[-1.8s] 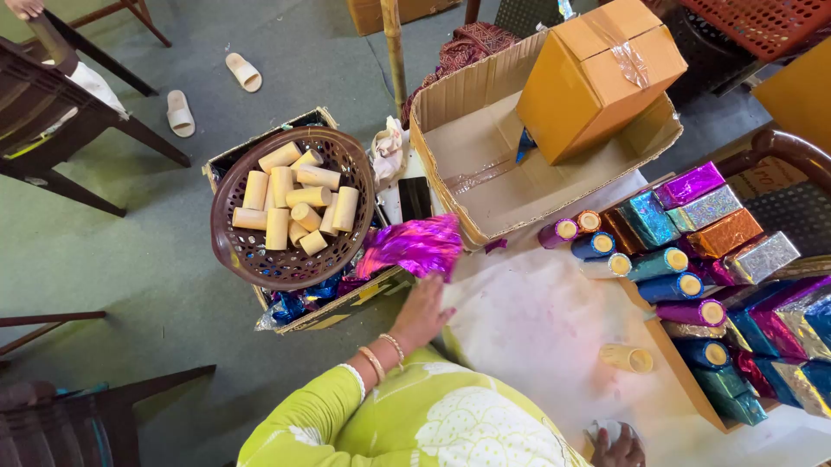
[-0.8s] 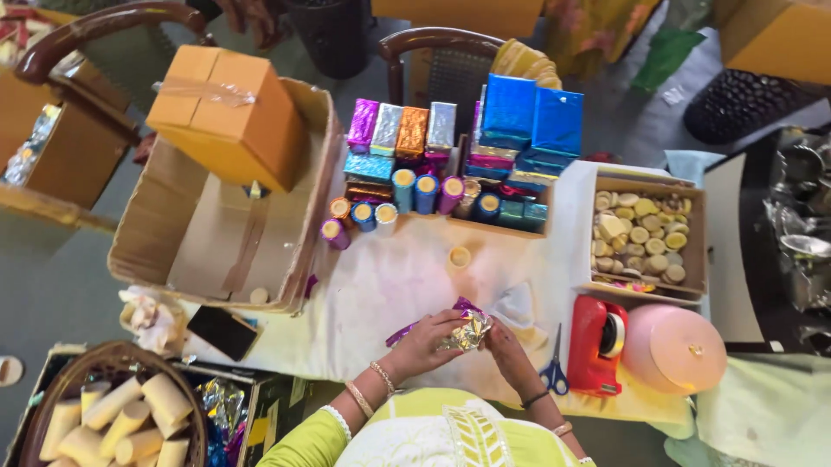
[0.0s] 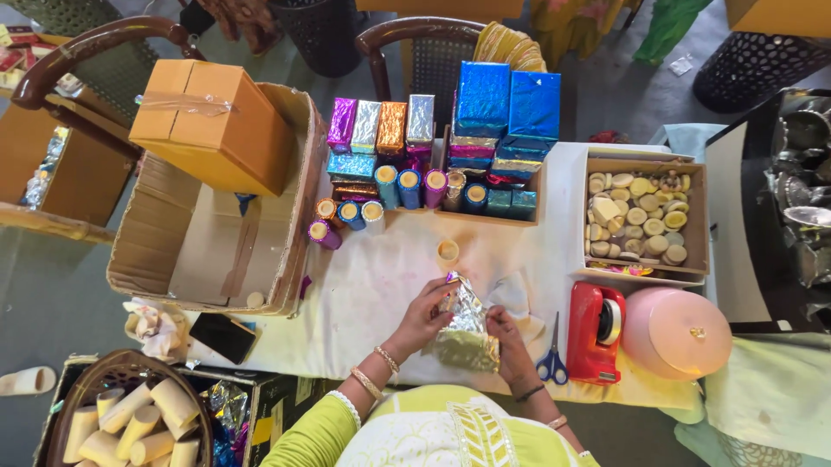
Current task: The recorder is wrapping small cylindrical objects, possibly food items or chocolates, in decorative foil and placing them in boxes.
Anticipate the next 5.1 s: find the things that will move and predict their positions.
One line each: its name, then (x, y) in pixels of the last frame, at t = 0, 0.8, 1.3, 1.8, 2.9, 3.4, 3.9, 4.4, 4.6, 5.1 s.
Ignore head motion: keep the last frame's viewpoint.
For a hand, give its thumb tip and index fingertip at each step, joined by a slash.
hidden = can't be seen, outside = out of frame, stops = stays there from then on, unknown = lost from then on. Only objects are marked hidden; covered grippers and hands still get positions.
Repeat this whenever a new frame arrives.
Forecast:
magenta and silver foil sheet: (464, 327) (452, 323) (448, 316) (438, 317) (453, 281) (450, 281) (446, 268) (449, 289) (451, 294) (457, 279)
beige cardboard tube: (448, 253) (448, 253) (448, 253) (448, 253) (448, 253) (459, 240) (459, 268) (446, 275) (446, 282) (448, 293)
left hand: (453, 318)/(460, 288) (411, 289)/(407, 259) (431, 320)/(442, 307) (414, 290)/(415, 286) (446, 325)/(448, 293) (434, 318)/(460, 297) (437, 322)/(463, 306) (440, 351)/(452, 345) (439, 367)/(443, 361) (430, 307)/(432, 277)
right hand: (488, 324)/(485, 313) (485, 320)/(480, 313) (485, 315)/(476, 299) (475, 302)/(479, 292) (468, 267)/(483, 245) (455, 249)/(469, 229) (453, 275)/(468, 252) (448, 290)/(445, 262) (454, 295)/(448, 271) (463, 314)/(460, 288)

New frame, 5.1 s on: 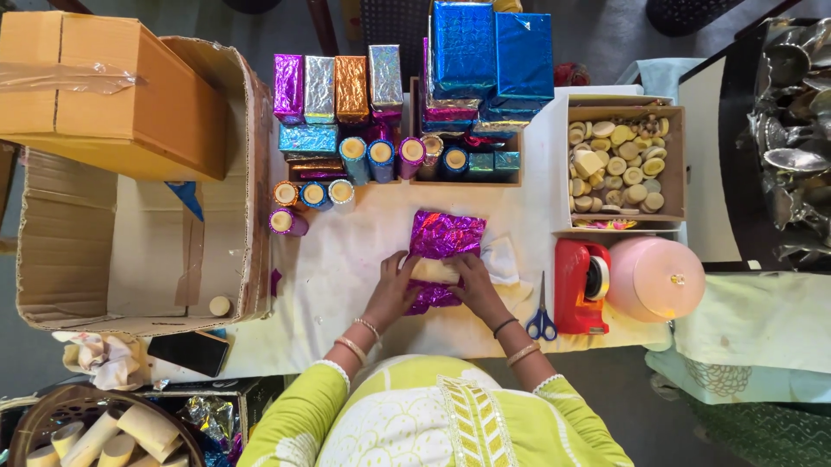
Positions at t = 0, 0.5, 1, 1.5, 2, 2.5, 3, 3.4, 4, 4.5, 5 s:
magenta and silver foil sheet: (443, 254) (443, 263) (445, 287) (436, 284) (438, 288) stops
left hand: (418, 288)/(417, 256) (426, 277)/(428, 258) (424, 281)/(433, 260) (426, 278)/(421, 253) (425, 275)/(417, 235) (409, 272)/(412, 268) (422, 281)/(436, 266) (423, 275)/(432, 264) (407, 262)/(412, 251) stops
right hand: (451, 289)/(446, 263) (466, 292)/(469, 255) (510, 273)/(510, 251) (446, 282)/(447, 257) (456, 291)/(446, 280) (463, 284)/(452, 272) (463, 286)/(453, 277) (483, 287)/(474, 278) (455, 273)/(447, 250) stops

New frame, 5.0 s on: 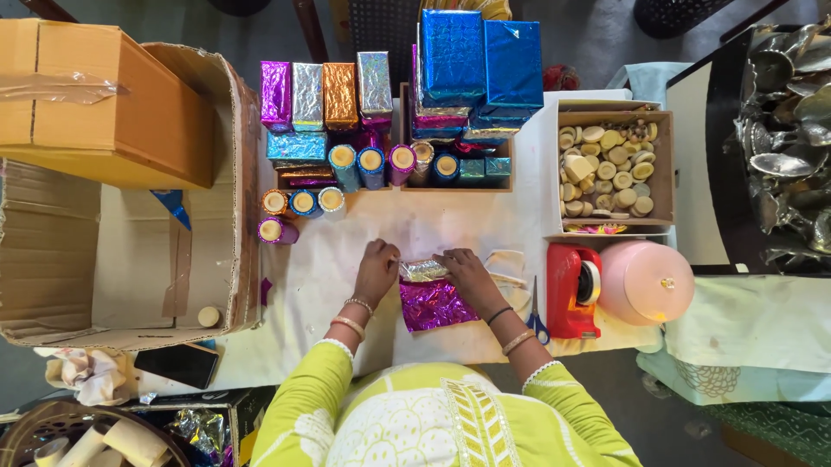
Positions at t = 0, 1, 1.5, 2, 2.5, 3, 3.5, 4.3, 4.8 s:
magenta and silver foil sheet: (434, 294) (438, 292) (437, 291) (433, 290) (436, 292) (438, 286) (439, 284) (435, 267) (430, 266)
left hand: (397, 264)/(398, 260) (416, 290)/(402, 267) (412, 280)/(423, 264) (388, 286)/(396, 265) (428, 274)/(425, 253) (427, 276)/(426, 253) (426, 278)/(421, 255) (426, 274)/(424, 251) (417, 277)/(423, 254)
right hand: (448, 276)/(435, 254) (451, 275)/(437, 256) (452, 275)/(443, 258) (449, 274)/(442, 255) (451, 275)/(443, 256) (444, 322)/(442, 292) (454, 309)/(450, 298) (453, 273)/(451, 264) (450, 255)/(450, 251)

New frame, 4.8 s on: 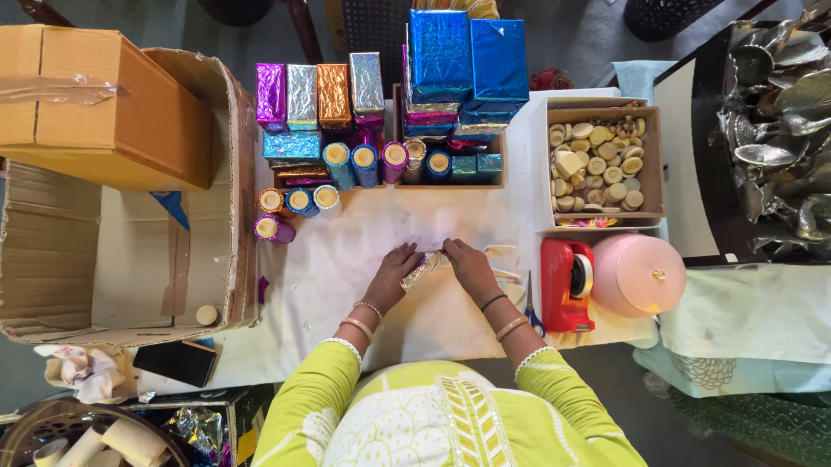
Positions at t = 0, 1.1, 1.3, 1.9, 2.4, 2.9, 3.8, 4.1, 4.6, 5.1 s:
magenta and silver foil sheet: (427, 265) (428, 262) (431, 260) (434, 283) (435, 288) (432, 286) (440, 286) (444, 286) (447, 287) (433, 253)
left hand: (415, 277)/(420, 253) (410, 258)/(409, 253) (411, 264)/(414, 258) (412, 291)/(415, 284) (418, 293)/(416, 288) (406, 283)/(405, 280) (430, 297)/(441, 290) (436, 296)/(442, 279) (431, 299)/(441, 283) (415, 265)/(425, 247)
right hand: (447, 253)/(447, 250) (448, 255)/(448, 248) (450, 255)/(449, 249) (450, 278)/(454, 277) (453, 287)/(457, 285) (452, 287)/(455, 278) (455, 281)/(455, 275) (462, 279)/(464, 276) (474, 281)/(473, 278) (475, 266)/(475, 260)

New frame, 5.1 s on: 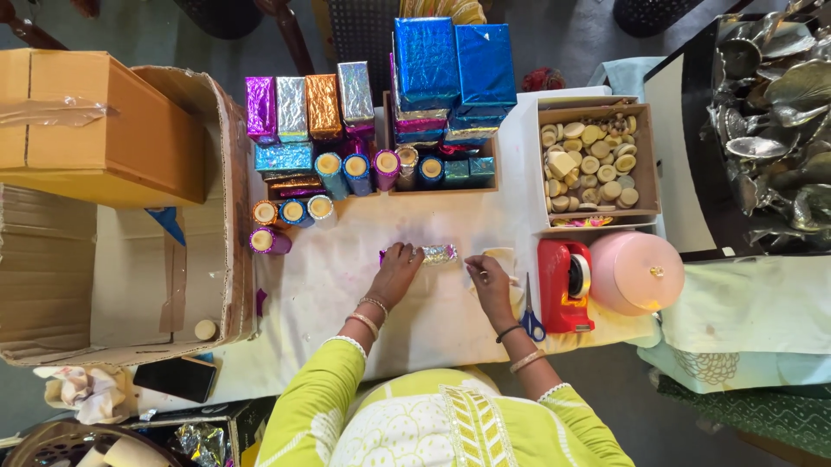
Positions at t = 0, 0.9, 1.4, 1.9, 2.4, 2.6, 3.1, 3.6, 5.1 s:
magenta and silver foil sheet: (427, 254) (420, 253) (406, 253) (408, 253) (407, 252) (406, 252) (406, 251) (417, 253) (416, 245)
left hand: (410, 267)/(419, 249) (409, 266)/(414, 242) (367, 265)/(363, 257) (389, 267)/(383, 266) (390, 267)/(381, 259) (369, 261)/(367, 257) (412, 272)/(420, 251) (409, 268)/(419, 247) (401, 258)/(414, 242)
right hand: (469, 265)/(469, 260) (430, 265)/(421, 242) (430, 262)/(421, 240) (432, 263)/(424, 241) (431, 262)/(423, 242) (431, 261)/(424, 242) (433, 262)/(424, 242) (439, 264)/(435, 241) (580, 314)/(583, 318)

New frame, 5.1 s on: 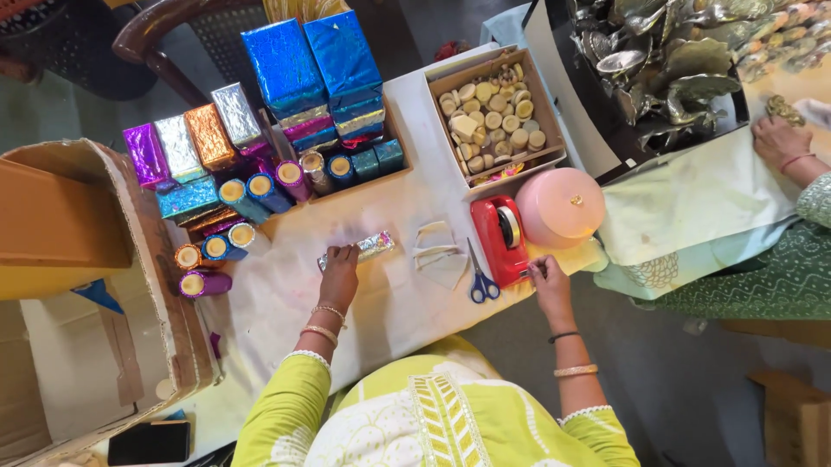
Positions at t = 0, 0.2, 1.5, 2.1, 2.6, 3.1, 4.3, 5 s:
piece of clear tape: hidden (538, 273) (381, 240) (368, 243) (365, 241) hidden hidden hidden
left hand: (350, 265)/(358, 247) (350, 268)/(357, 248) (357, 273)/(361, 251) (356, 274)/(358, 252) (356, 274)/(358, 252) (355, 276)/(359, 254) (373, 256)/(355, 237) (361, 248)/(356, 240)
right hand: (531, 266)/(535, 268) (529, 275)/(539, 268) (385, 241)/(387, 237) (374, 240)/(374, 240) (373, 246)/(372, 237) (384, 240)/(386, 240) (372, 252)/(370, 226) (369, 249)/(363, 231)

